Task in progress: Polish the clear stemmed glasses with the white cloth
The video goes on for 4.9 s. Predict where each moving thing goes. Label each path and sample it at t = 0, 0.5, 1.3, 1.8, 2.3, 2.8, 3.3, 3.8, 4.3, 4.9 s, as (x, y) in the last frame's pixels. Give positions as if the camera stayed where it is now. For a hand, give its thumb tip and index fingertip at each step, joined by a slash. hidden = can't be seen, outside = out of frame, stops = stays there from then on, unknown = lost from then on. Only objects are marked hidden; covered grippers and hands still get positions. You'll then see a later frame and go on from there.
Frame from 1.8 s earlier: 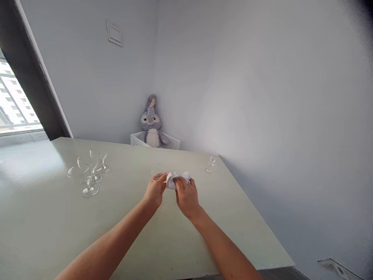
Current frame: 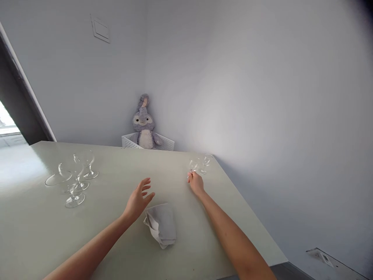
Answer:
white cloth: (161, 225) (161, 225) (161, 225) (161, 223) (176, 222) (160, 198) (168, 206) stops
clear stemmed glass: (66, 187) (66, 187) (66, 187) (62, 192) (99, 188) (152, 185) (164, 190) (167, 190) (168, 187) (168, 191)
left hand: (154, 192)/(151, 180) (146, 193)/(146, 184) (123, 190)/(119, 186) (83, 193)/(58, 193) (110, 190)/(104, 184) (155, 189)/(157, 179) (161, 193)/(163, 183) (163, 194)/(167, 186) stops
right hand: (190, 174)/(188, 180) (194, 169)/(192, 173) (165, 229)/(164, 218) (166, 224)/(170, 232) (192, 194)/(187, 193) (160, 198)/(157, 188) (169, 196)/(166, 198) (174, 191)/(171, 195) (173, 191)/(169, 191) (173, 194)/(170, 195)

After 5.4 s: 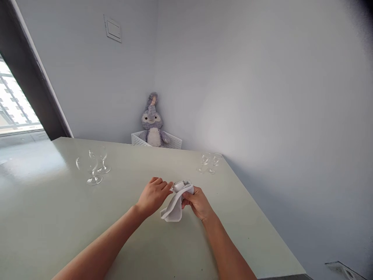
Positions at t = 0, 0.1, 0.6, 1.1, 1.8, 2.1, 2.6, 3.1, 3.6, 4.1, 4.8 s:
white cloth: (177, 202) (175, 203) (200, 181) (176, 179) (171, 188) (171, 197) (173, 184) (177, 183) (183, 182) (176, 191) (172, 229)
clear stemmed glass: (177, 187) (176, 189) (173, 189) (172, 187) (173, 178) (165, 188) (160, 185) (163, 181) (169, 189) (154, 177) (166, 180)
left hand: (170, 191)/(174, 185) (169, 191)/(171, 189) (170, 192)/(166, 201) (171, 196)/(170, 203) (165, 190)/(168, 175) (168, 184)/(169, 175) (166, 181)/(160, 176) (169, 187)/(162, 172) (177, 196)/(168, 179) (158, 177)/(149, 166) (171, 189)/(161, 171)
right hand: (182, 193)/(179, 194) (179, 199)/(176, 200) (205, 190)/(193, 184) (172, 188)/(174, 187) (170, 185)/(167, 181) (171, 189)/(166, 189) (173, 190)/(168, 183) (175, 186)/(174, 182) (183, 183)/(180, 180) (179, 199)/(177, 197) (169, 186)/(166, 186)

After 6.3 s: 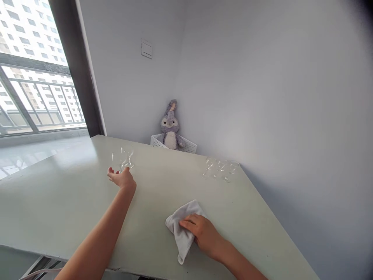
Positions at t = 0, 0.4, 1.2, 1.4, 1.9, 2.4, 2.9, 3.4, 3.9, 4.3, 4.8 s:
white cloth: (182, 226) (196, 216) (183, 191) (182, 200) (188, 206) (192, 213) (193, 215) (213, 181) (190, 187) (187, 181) (178, 199)
clear stemmed glass: (119, 163) (120, 162) (175, 182) (179, 187) (185, 193) (189, 199) (191, 202) (181, 186) (186, 191) (182, 183) (176, 186)
left hand: (128, 168)/(112, 167) (129, 164)/(118, 161) (177, 187)/(178, 174) (178, 192)/(185, 180) (182, 196)/(182, 194) (186, 202)/(188, 196) (188, 203)/(186, 198) (180, 186)/(177, 193) (182, 194)/(183, 197) (178, 183)/(181, 172) (181, 181)/(180, 174)
right hand: (192, 232)/(179, 225) (197, 202)/(194, 208) (182, 196)/(180, 181) (182, 201)/(179, 199) (188, 206)/(185, 202) (192, 212)/(190, 208) (193, 213)/(189, 206) (216, 193)/(206, 183) (192, 182)/(187, 185) (191, 180)/(184, 177) (177, 194)/(176, 195)

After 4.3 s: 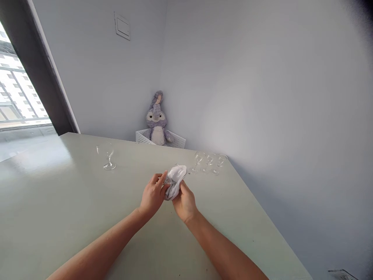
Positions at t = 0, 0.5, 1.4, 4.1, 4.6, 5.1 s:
white cloth: (175, 180) (167, 200) (173, 186) (257, 218) (167, 202) (112, 181)
clear stemmed glass: (171, 181) (165, 185) (160, 182) (185, 162) stops
left hand: (166, 184)/(169, 172) (169, 182)/(168, 174) (169, 185)/(162, 174) unknown
right hand: (180, 180)/(173, 177) (165, 196)/(164, 197) (178, 179)/(171, 181) (251, 219)/(254, 211) (164, 208)/(161, 194) (104, 198)/(108, 182)

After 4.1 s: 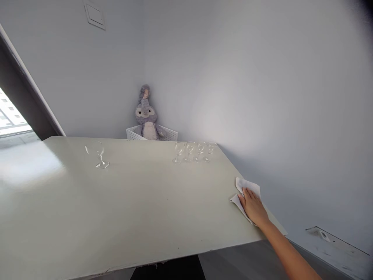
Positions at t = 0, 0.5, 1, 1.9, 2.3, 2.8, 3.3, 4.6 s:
white cloth: (245, 194) (163, 191) (107, 178) (174, 186) (166, 182) (168, 191) (172, 193) (173, 191)
clear stemmed glass: (97, 156) (97, 156) (97, 156) (115, 159) (158, 174) (165, 177) (169, 181) (167, 187)
right hand: (240, 195)/(243, 188) (160, 197)/(157, 184) (100, 194)/(103, 180) (176, 175)/(177, 181) (173, 181)/(169, 175) (171, 181)/(169, 186) (175, 190)/(175, 192) (176, 193)/(171, 196)

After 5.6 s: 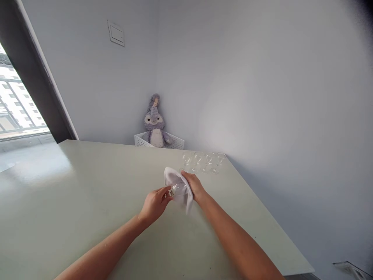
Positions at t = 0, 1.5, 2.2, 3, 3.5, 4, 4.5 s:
white cloth: (180, 187) (169, 209) (166, 208) (161, 206) (180, 200) (165, 212) (143, 208)
clear stemmed glass: (175, 191) (165, 188) (162, 184) (158, 183) (162, 185) (154, 183) (165, 191)
left hand: (170, 196)/(172, 190) (167, 191)/(169, 180) (163, 188)/(167, 179) (159, 179)/(162, 182) (169, 190)/(161, 178) (163, 188)/(152, 175) (172, 197)/(165, 180)
right hand: (183, 171)/(181, 181) (166, 200)/(167, 206) unknown

